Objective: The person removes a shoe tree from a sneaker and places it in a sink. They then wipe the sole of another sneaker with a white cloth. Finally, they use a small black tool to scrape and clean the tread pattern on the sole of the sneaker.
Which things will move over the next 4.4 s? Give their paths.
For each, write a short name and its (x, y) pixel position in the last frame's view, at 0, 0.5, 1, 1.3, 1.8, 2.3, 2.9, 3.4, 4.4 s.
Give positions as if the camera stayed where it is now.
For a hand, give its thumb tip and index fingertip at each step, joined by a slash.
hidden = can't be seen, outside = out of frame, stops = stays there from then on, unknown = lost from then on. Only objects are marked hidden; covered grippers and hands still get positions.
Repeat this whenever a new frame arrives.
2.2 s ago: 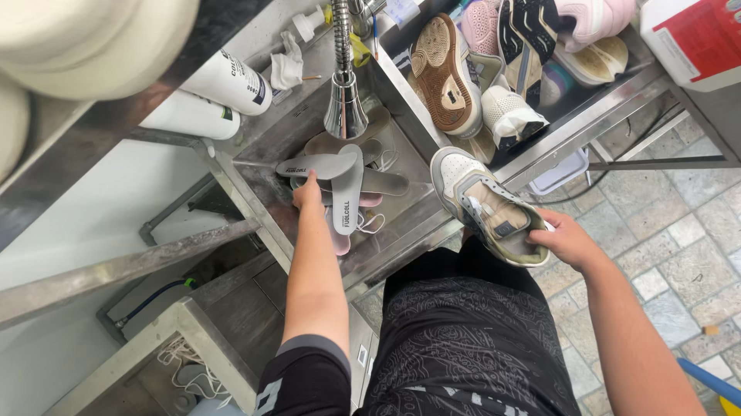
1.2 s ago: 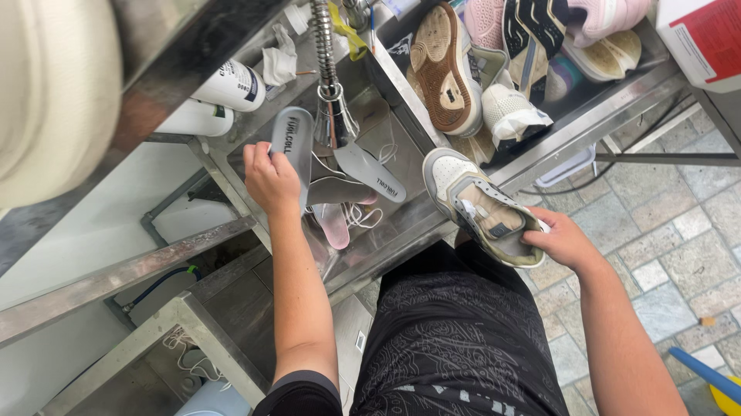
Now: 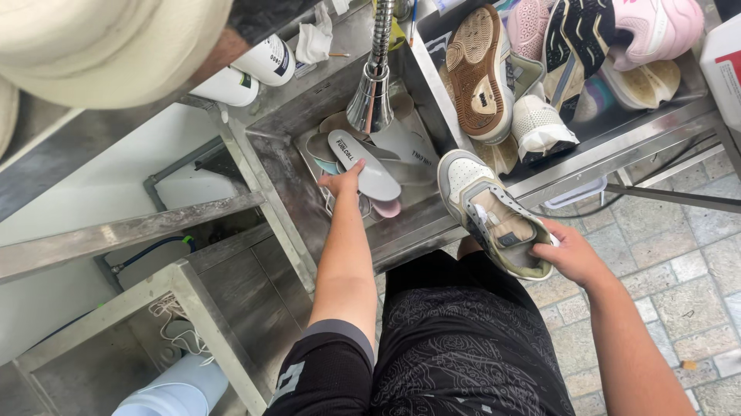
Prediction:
grey and white sneaker with brown sole: (494, 215) (493, 213) (490, 217) (493, 217) (505, 228) (501, 225) (498, 222) (494, 221) (492, 217)
bunch of insoles: (361, 165) (343, 172) (348, 170) (391, 141) (386, 146) (366, 146) (366, 175) (400, 183) (356, 184)
left hand: (362, 163)/(331, 179) (344, 167)/(327, 167) (337, 145)/(343, 147) (394, 133)/(395, 134) (388, 143)/(347, 138) (371, 142)/(356, 126) (369, 175)/(365, 149) (410, 186)/(396, 158) (358, 179)/(344, 171)
right hand: (535, 250)/(522, 224) (537, 248)/(521, 220) (536, 250)/(522, 219) (539, 254)/(522, 223) (553, 261)/(535, 230) (550, 258)/(531, 227) (547, 255)/(530, 224) (543, 253)/(526, 223) (536, 252)/(521, 223)

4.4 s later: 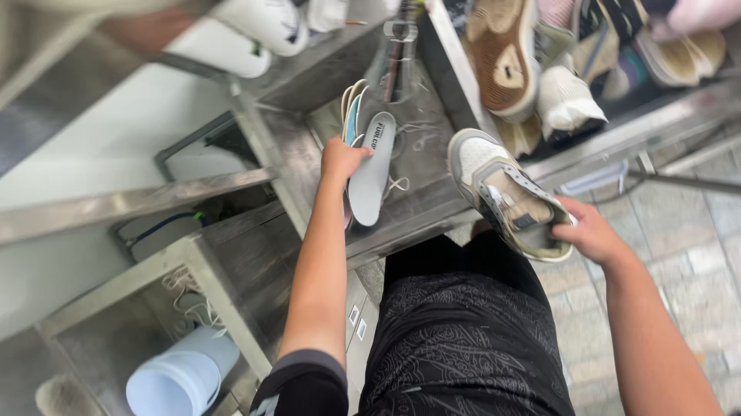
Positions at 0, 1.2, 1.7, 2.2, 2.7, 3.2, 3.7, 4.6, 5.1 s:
grey and white sneaker with brown sole: (509, 196) (387, 178) (415, 151) (457, 138) (413, 150) (386, 142) (349, 153) stops
grey and white sneaker with brown sole and loose tongue: (504, 55) (504, 55) (504, 55) (504, 55) (504, 55) (504, 55) (504, 55) (504, 55) (503, 41)
bunch of insoles: (368, 162) (215, 302) (221, 305) stops
white shoelace: hidden (284, 278) (286, 278) (310, 260) outside (118, 331) hidden hidden hidden
white cleaning sponge: hidden hidden hidden hidden hidden hidden hidden (577, 114) (641, 111)
left hand: (371, 156)/(357, 148) (202, 321)/(174, 328) (345, 230)/(344, 220) (338, 254)/(340, 250) outside (184, 326)/(172, 321) (239, 331)/(231, 323) (488, 135)/(465, 124) (516, 50)/(495, 77)
right hand: (555, 232)/(540, 203) (435, 198)/(419, 184) (469, 185)/(452, 171) (513, 160)/(494, 144) (457, 164)/(443, 153) (404, 158)/(405, 156) (384, 173)/(386, 167) (569, 121)/(553, 112) (626, 125)/(622, 100)

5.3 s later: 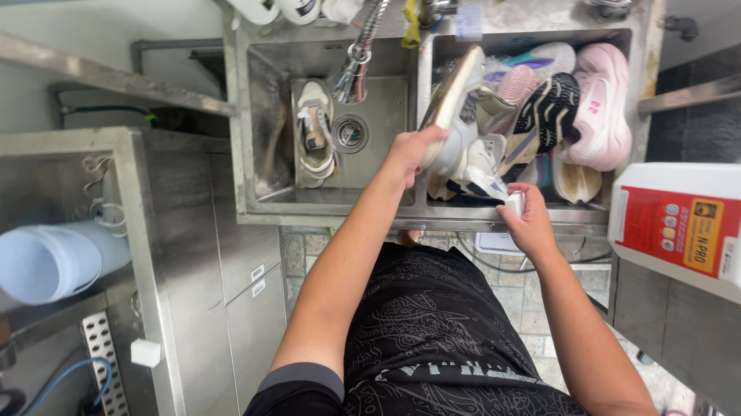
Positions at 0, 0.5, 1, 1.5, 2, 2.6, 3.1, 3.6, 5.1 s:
grey and white sneaker with brown sole: (314, 129) (314, 129) (314, 129) (314, 129) (314, 129) (306, 123) (274, 163) (256, 177) (301, 219)
grey and white sneaker with brown sole and loose tongue: (453, 110) (408, 159) (298, 206) (198, 216) (164, 332) outside outside outside outside
white cleaning sponge: (513, 205) (481, 178) (445, 190) (385, 202) (341, 173) (334, 149) (319, 230) (313, 229) (292, 225)
left hand: (444, 132)/(443, 142) (387, 216)/(358, 171) (302, 262)/(253, 231) (217, 270)/(217, 243) (201, 369)/(209, 344) outside outside (280, 294)/(284, 287) (273, 231)/(298, 231)
right hand: (499, 207)/(510, 188) (470, 182)/(477, 162) (432, 195)/(443, 173) (387, 200)/(380, 189) (319, 179)/(325, 153) (311, 127)/(307, 137) (306, 184)/(278, 200) (298, 188)/(274, 213) (301, 229)/(285, 223)

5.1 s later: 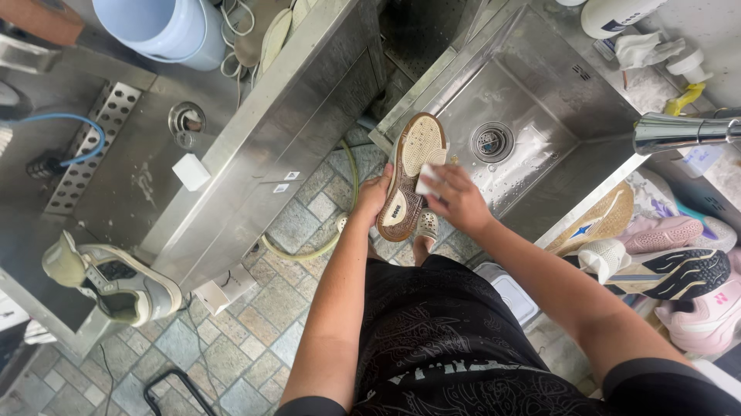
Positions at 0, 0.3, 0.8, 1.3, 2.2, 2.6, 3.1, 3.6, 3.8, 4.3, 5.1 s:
grey and white sneaker with brown sole: (412, 176) (412, 177) (425, 161) (423, 169) (422, 167) (422, 168) (421, 167) (421, 167) (424, 165) (487, 130) (495, 156)
white cleaning sponge: (427, 180) (434, 160) (407, 203) (426, 176) (410, 199) (420, 184) (421, 190) (422, 181) (424, 206) (563, 177) (401, 154)
left hand: (389, 166)/(397, 181) (394, 162)/(402, 176) (402, 151)/(411, 171) (401, 154)/(408, 174) (400, 153)/(408, 175) (401, 153)/(410, 175) (400, 149)/(412, 173) (401, 149)/(413, 171) (404, 149)/(413, 169) (488, 146)/(472, 143) (404, 187)/(407, 174)
right hand: (429, 189)/(424, 174) (433, 173)/(432, 151) (408, 220)/(403, 203) (423, 193)/(417, 176) (409, 208)/(405, 195) (419, 198)/(413, 182) (414, 197)/(412, 188) (423, 197)/(413, 183) (426, 218)/(415, 204) (564, 177)/(559, 160) (408, 156)/(411, 131)

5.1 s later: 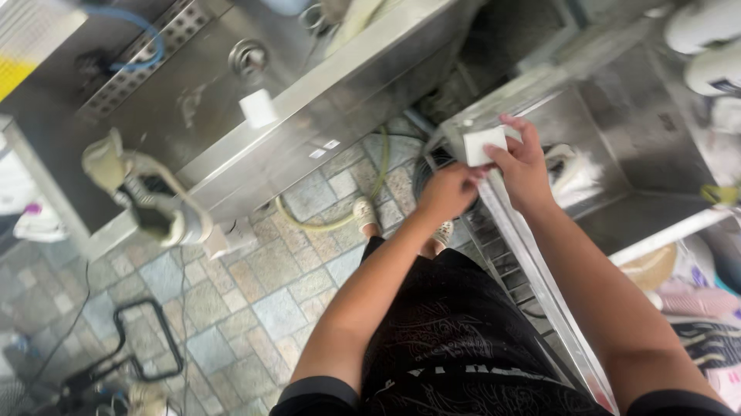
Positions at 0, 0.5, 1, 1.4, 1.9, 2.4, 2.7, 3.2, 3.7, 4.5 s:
white cleaning sponge: (485, 146) (420, 158) (635, 325) (721, 261) hidden hidden hidden hidden (718, 243) (352, 109)
white cleaning sponge: (258, 109) (315, 97) (645, 321) hidden hidden hidden hidden hidden hidden (340, 107)
left hand: (474, 179)/(481, 168) (330, 106)/(307, 81) (555, 280)/(578, 256) (486, 221)/(487, 209) (381, 211)/(381, 204) (382, 222)/(378, 214) (386, 229)/(381, 221) (387, 220)/(382, 212) (388, 220)/(383, 213) (347, 128)/(333, 83)
right hand: (492, 149)/(503, 125) (430, 155)/(422, 142) (640, 322)/(678, 321) (699, 248)/(713, 248) (668, 223)/(676, 224) (639, 224)/(652, 225) (648, 218)/(665, 220) (656, 221)/(670, 226) (722, 239)/(733, 240) (363, 99)/(366, 101)

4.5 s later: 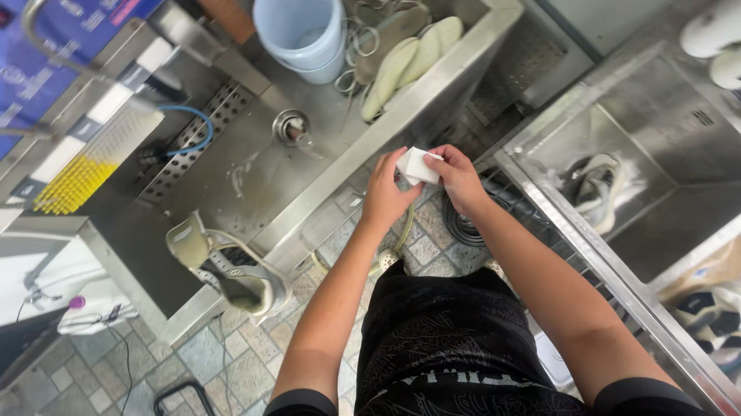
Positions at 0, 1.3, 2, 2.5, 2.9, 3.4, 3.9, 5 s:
grey and white sneaker with brown sole and loose tongue: (229, 270) (227, 266) (89, 247) (95, 219) (112, 211) (123, 194) (149, 182) (123, 209)
white cleaning sponge: (421, 165) (396, 106) stops
white cleaning sponge: (409, 165) (371, 128) stops
left hand: (423, 183)/(405, 146) (268, 279)/(241, 283) (129, 281)/(122, 265) (134, 259)/(118, 239) (137, 249)/(124, 229) (111, 245)/(104, 229) (109, 213)/(137, 210) (93, 251)/(78, 256)
right hand: (429, 154)/(429, 156) (262, 220)/(262, 218) (75, 229)/(64, 190) (75, 202)/(74, 177) (105, 233)/(93, 199) (154, 165)/(154, 164) (158, 176)/(154, 154) (153, 189)/(143, 175)

